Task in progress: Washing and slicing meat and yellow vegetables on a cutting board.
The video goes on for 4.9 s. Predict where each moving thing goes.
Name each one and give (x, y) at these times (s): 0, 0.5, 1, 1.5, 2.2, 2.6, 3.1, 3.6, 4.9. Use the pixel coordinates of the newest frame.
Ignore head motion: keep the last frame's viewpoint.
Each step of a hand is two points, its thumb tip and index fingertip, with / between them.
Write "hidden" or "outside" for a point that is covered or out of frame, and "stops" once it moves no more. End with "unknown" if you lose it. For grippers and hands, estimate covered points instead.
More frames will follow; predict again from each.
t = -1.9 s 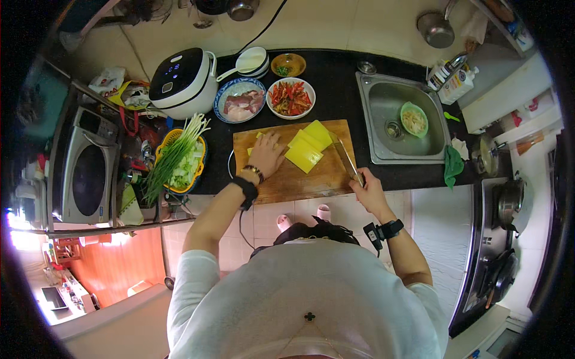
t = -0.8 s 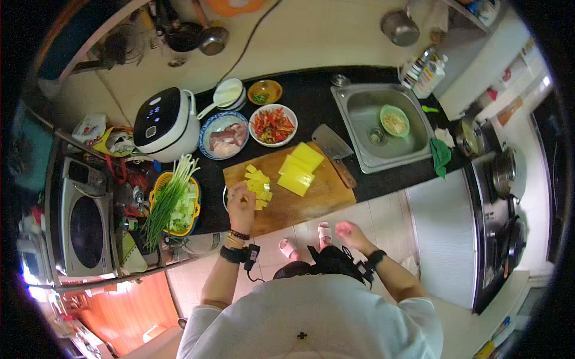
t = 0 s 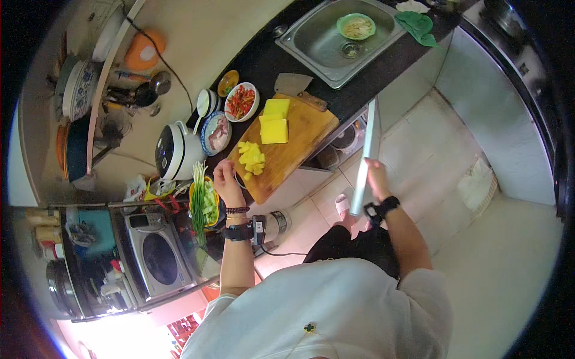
grey cabinet door: (367, 154) (399, 147) (399, 147) (399, 147) (399, 147) (399, 147) (399, 147) hidden hidden
small blue-and-white patterned bowl: hidden hidden hidden hidden hidden (352, 159) (392, 192) (329, 182) (327, 23)
left hand: (225, 163)/(229, 161) (260, 161)/(252, 153) (218, 169)/(207, 159) (215, 163)/(208, 152) (225, 177)/(213, 165) (225, 176)/(219, 160) (236, 202)/(224, 174) (195, 215)/(185, 198) (219, 169)/(209, 167)
right hand: (365, 161)/(364, 163) (386, 175)/(392, 162) (328, 113)/(331, 105) (338, 117)/(340, 112) (335, 122)/(336, 118) (371, 162)/(371, 161) (413, 187)/(416, 182) (350, 173)/(348, 172) (331, 11)/(332, 8)

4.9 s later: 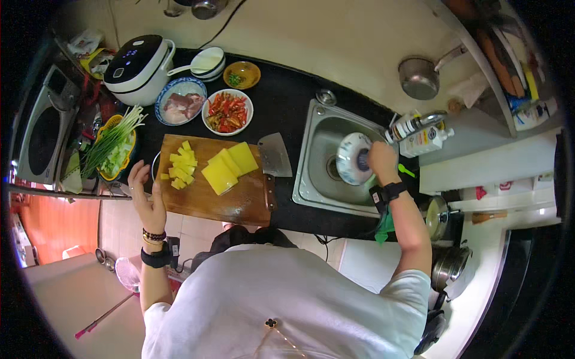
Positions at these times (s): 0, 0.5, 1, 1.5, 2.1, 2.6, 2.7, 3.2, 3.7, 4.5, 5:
steel cleaver with wooden handle: (274, 159) (274, 159) (277, 158) (218, 179) (213, 177) (201, 170) (210, 168) (297, 127) (318, 115) (325, 150) (345, 165)
small blue-and-white patterned bowl: (356, 159) (289, 114) stops
pile of diced yellow vegetable: (182, 165) (182, 165) (188, 166) (189, 174) (189, 169) (195, 163) (204, 158) (293, 106) (286, 114) stops
small yellow vegetable cube: (164, 177) (164, 177) (164, 177) (164, 177) (164, 177) (164, 177) (164, 177) (164, 177) (164, 177) (181, 170) hidden
left hand: (154, 180)/(148, 166) (151, 194)/(145, 184) (198, 162)/(197, 144) (195, 168)/(196, 160) (198, 180)/(192, 158) (203, 173)/(198, 156) (211, 169)/(206, 153) (300, 114)/(297, 101) (250, 101)/(251, 93) (179, 165)/(180, 165) (270, 128)/(263, 125)
right hand: (370, 152)/(374, 152) (301, 126)/(300, 126) (265, 190)/(273, 169) (230, 201)/(232, 191) (213, 203)/(218, 201) (202, 201)/(206, 203) (211, 200)/(215, 201) (292, 136)/(292, 138) (314, 135)/(317, 136) (321, 175)/(324, 177) (338, 188)/(341, 192)

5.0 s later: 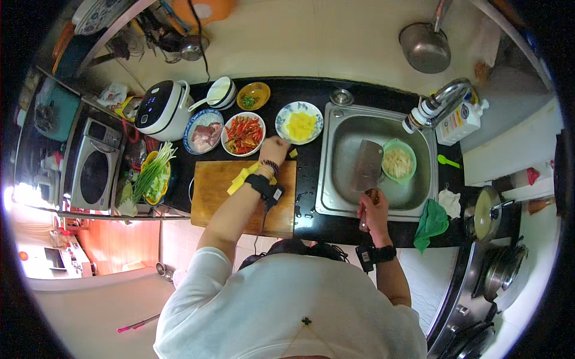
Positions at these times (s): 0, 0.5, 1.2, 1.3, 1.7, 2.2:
steel cleaver with wooden handle: (367, 169) (379, 176) (327, 173) (313, 175) (294, 195) (242, 203)
square slab of yellow vegetable: (236, 186) (236, 186) (249, 195) (251, 195) (260, 201) (233, 204)
left hand: (290, 141)/(284, 139) (289, 153)/(283, 156) (246, 190)/(236, 187) (252, 190)/(240, 186) (257, 197)/(253, 193) (219, 207)/(215, 198)
right hand: (362, 194)/(366, 198) (374, 201)/(377, 201) (332, 200)/(336, 200) (319, 201)/(323, 201) (297, 223)/(302, 221) (257, 222)/(259, 211)

